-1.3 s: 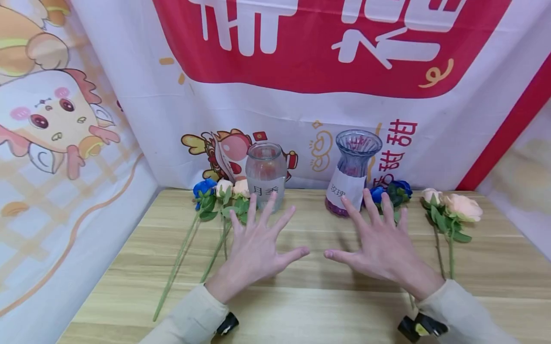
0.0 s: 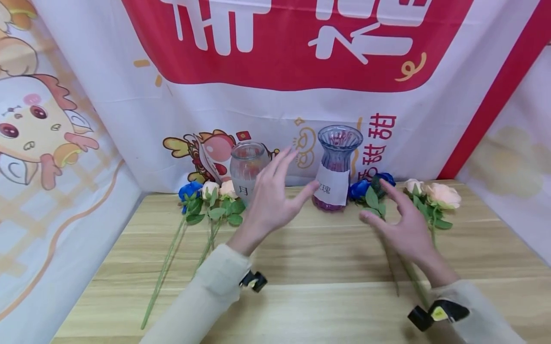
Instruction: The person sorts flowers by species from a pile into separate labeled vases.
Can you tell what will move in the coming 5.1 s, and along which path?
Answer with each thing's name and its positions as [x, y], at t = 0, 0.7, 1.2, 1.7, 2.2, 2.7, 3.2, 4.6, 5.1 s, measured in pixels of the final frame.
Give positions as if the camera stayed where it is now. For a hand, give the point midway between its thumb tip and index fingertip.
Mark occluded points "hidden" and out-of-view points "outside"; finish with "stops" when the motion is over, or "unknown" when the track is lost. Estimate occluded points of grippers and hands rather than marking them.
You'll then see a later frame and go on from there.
bright blue rose with light green leaves: [374, 204] [374, 204] [374, 204] [374, 204] [366, 211] [368, 207] [374, 201] [382, 191] [386, 187]
dark blue rose with dark leaves: [382, 187] [382, 187] [382, 187] [382, 187] [382, 187] [382, 187] [386, 185] [403, 190] [402, 190]
left hand: [304, 167] [326, 130] [333, 130] stops
right hand: [366, 193] [393, 201] [385, 218] [383, 226] [381, 230] [382, 225] [385, 215] [382, 204] [387, 198]

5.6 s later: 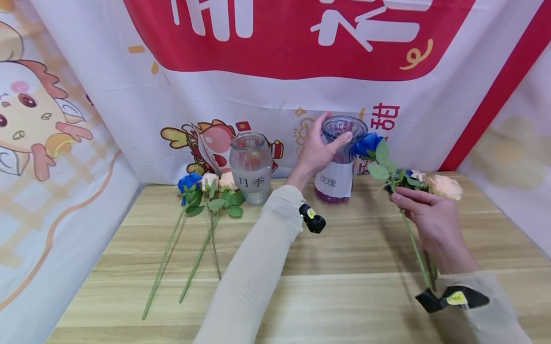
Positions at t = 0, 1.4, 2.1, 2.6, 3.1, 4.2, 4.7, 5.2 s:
bright blue rose with light green leaves: [391, 180] [382, 211] [380, 210] [380, 210] [380, 210] [389, 192] [391, 185] [372, 198]
dark blue rose with dark leaves: [405, 181] [396, 186] [396, 186] [396, 186] [394, 186] [418, 162] [431, 153] [442, 147]
right hand: [386, 190] [378, 222] [383, 209] [385, 197] [378, 195] [400, 171] [405, 165] [412, 161]

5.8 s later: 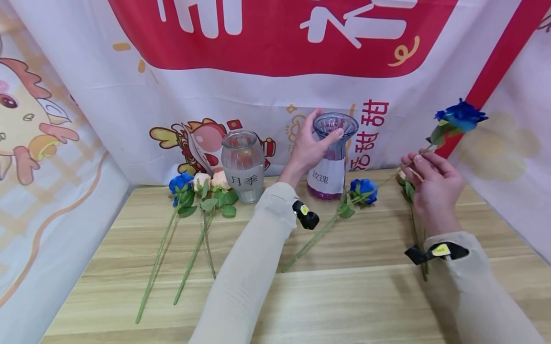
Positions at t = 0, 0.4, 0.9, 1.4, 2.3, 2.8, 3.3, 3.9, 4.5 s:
dark blue rose with dark leaves: [439, 138] [453, 131] [462, 131] [473, 136] [468, 131] [456, 119] [460, 100] [419, 96] [369, 110]
right hand: [413, 151] [424, 143] [428, 142] [439, 142] [434, 125] [422, 114] [426, 99] [384, 99] [351, 119]

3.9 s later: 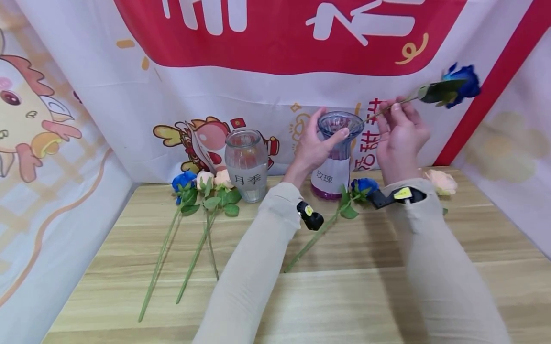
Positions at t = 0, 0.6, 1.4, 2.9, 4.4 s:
bright blue rose with light green leaves: [344, 207] [344, 207] [344, 207] [344, 207] [399, 165]
dark blue rose with dark leaves: [428, 95] [376, 109] stops
right hand: [391, 98] [356, 118] [367, 167] [338, 206] [392, 162]

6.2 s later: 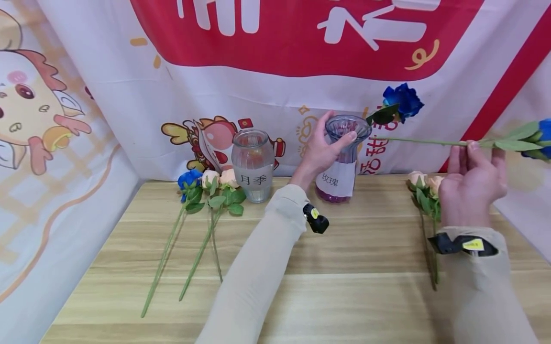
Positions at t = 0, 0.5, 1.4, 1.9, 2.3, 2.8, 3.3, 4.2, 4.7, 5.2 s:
bright blue rose with light green leaves: [492, 144] [482, 130] [457, 113] [456, 109] [450, 98] [406, 94] [384, 111] stops
left hand: [338, 121] [338, 121] [338, 121] [338, 121] [339, 121] [339, 120] [338, 120] [338, 120] [314, 131] [261, 159]
right hand: [476, 140] [462, 125] [436, 114] [433, 111] [422, 107] [378, 110] [365, 128] [352, 157] stops

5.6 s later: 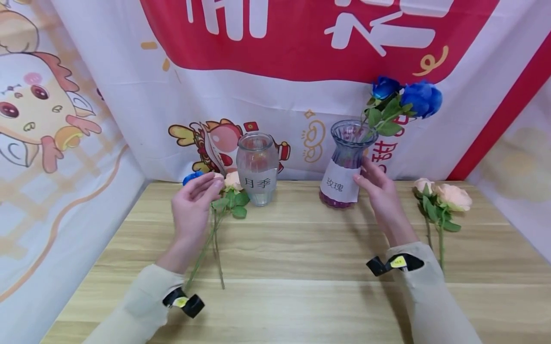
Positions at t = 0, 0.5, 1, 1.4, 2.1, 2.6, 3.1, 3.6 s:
blue rose with long green stem: [192, 179] [192, 179] [192, 179] [192, 211] [196, 200] [196, 186] [194, 172] [194, 161]
left hand: [215, 177] [185, 199] [181, 216] [186, 224] [191, 209] [195, 194] [203, 179] [211, 164]

